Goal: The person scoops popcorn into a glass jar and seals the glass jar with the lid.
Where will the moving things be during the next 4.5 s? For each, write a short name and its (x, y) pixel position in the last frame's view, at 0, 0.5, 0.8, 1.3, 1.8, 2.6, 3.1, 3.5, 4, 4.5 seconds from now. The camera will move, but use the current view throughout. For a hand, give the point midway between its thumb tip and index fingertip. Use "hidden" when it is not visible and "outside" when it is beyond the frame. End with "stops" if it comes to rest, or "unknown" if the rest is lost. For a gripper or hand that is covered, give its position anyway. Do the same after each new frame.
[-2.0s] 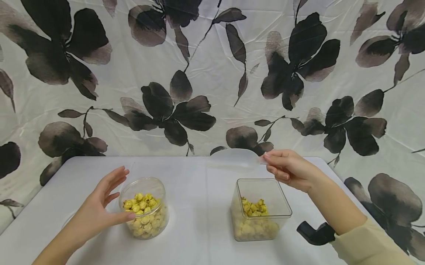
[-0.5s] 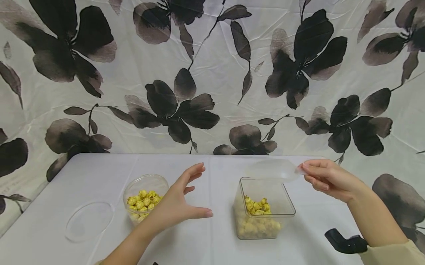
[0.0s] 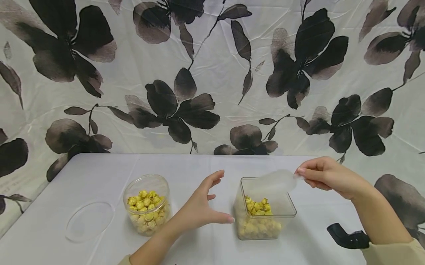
clear plastic scoop: (275, 183) (270, 194) (267, 197) (270, 200) (272, 203) (272, 202) (270, 208) stops
left hand: (222, 191) (238, 194) (241, 195) stops
right hand: (289, 175) (274, 185) (263, 192) (259, 197) (267, 190) (269, 190) (266, 198) (268, 201) (271, 200) (275, 199)

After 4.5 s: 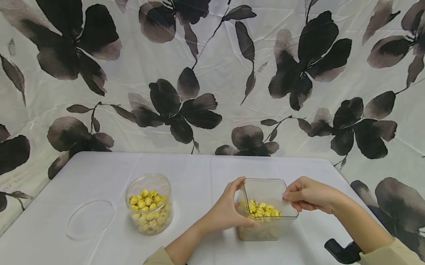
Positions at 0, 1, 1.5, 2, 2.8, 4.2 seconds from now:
scoopful of yellow popcorn: (264, 211) (265, 204) (265, 200) (266, 198) (270, 204) (270, 199)
right hand: (277, 200) (279, 196) (278, 194) (281, 194) (285, 196) (286, 194)

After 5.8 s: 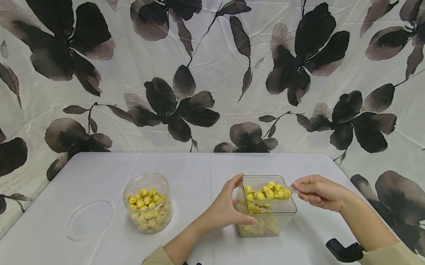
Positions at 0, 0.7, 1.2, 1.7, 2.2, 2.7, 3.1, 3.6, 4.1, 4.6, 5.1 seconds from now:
clear plastic scoop: (272, 194) (267, 189) (271, 193) (273, 195) (276, 193) (277, 191) (276, 187) (275, 184) (271, 178) (261, 172) (243, 167)
scoopful of yellow popcorn: (268, 192) (265, 187) (268, 191) (270, 192) (273, 190) (275, 187) (274, 184) (273, 180) (269, 174) (259, 169) (241, 163)
right hand: (286, 188) (281, 184) (286, 188) (289, 189) (291, 188) (293, 185) (292, 182) (292, 179) (288, 173) (278, 167) (259, 160)

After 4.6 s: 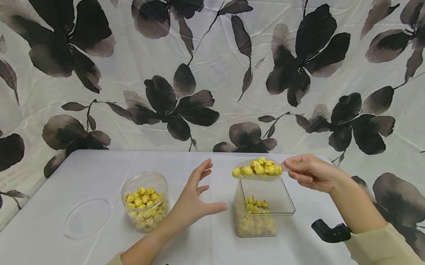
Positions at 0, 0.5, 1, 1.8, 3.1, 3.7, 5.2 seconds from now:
clear plastic scoop: (260, 172) (242, 166) (219, 163) (177, 169) (156, 180) (180, 153) (247, 155)
scoopful of yellow popcorn: (258, 169) (240, 163) (217, 159) (175, 165) hidden hidden hidden
left hand: (213, 180) (168, 175) (125, 184) (131, 192) (135, 193) (135, 190) (129, 187)
right hand: (278, 167) (259, 160) (237, 155) (196, 157) (164, 170) (199, 146) (266, 156)

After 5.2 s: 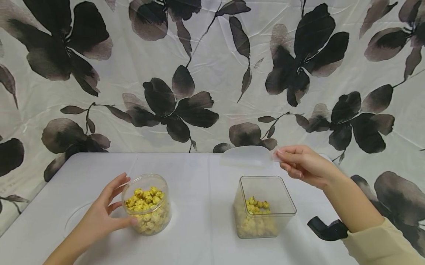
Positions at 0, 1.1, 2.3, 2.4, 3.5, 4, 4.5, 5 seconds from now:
clear plastic scoop: (249, 157) (281, 164) (286, 171) (286, 172) (274, 190) (271, 196) (269, 200) (269, 203)
left hand: (128, 192) (154, 178) (212, 196) (216, 197) (240, 197) stops
right hand: (269, 158) (299, 164) (302, 168) (303, 168) (278, 179) (269, 188) (263, 191) (269, 191)

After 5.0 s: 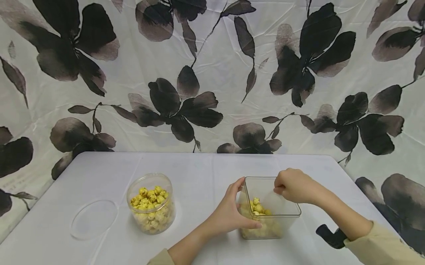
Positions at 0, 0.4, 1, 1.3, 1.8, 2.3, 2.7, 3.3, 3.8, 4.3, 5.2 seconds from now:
clear plastic scoop: (274, 204) (273, 205) (270, 207) (269, 209) (269, 209) (269, 208) (269, 207) (272, 205) (271, 200) (268, 189) (269, 188)
scoopful of yellow popcorn: hidden hidden hidden hidden (262, 212) (263, 210) (264, 208) (267, 206) (265, 199) (262, 189) (264, 188)
right hand: (273, 191) (271, 196) (267, 195) (270, 202) (269, 200) (274, 198) (274, 197) (282, 195) (284, 191) (278, 183) (283, 184)

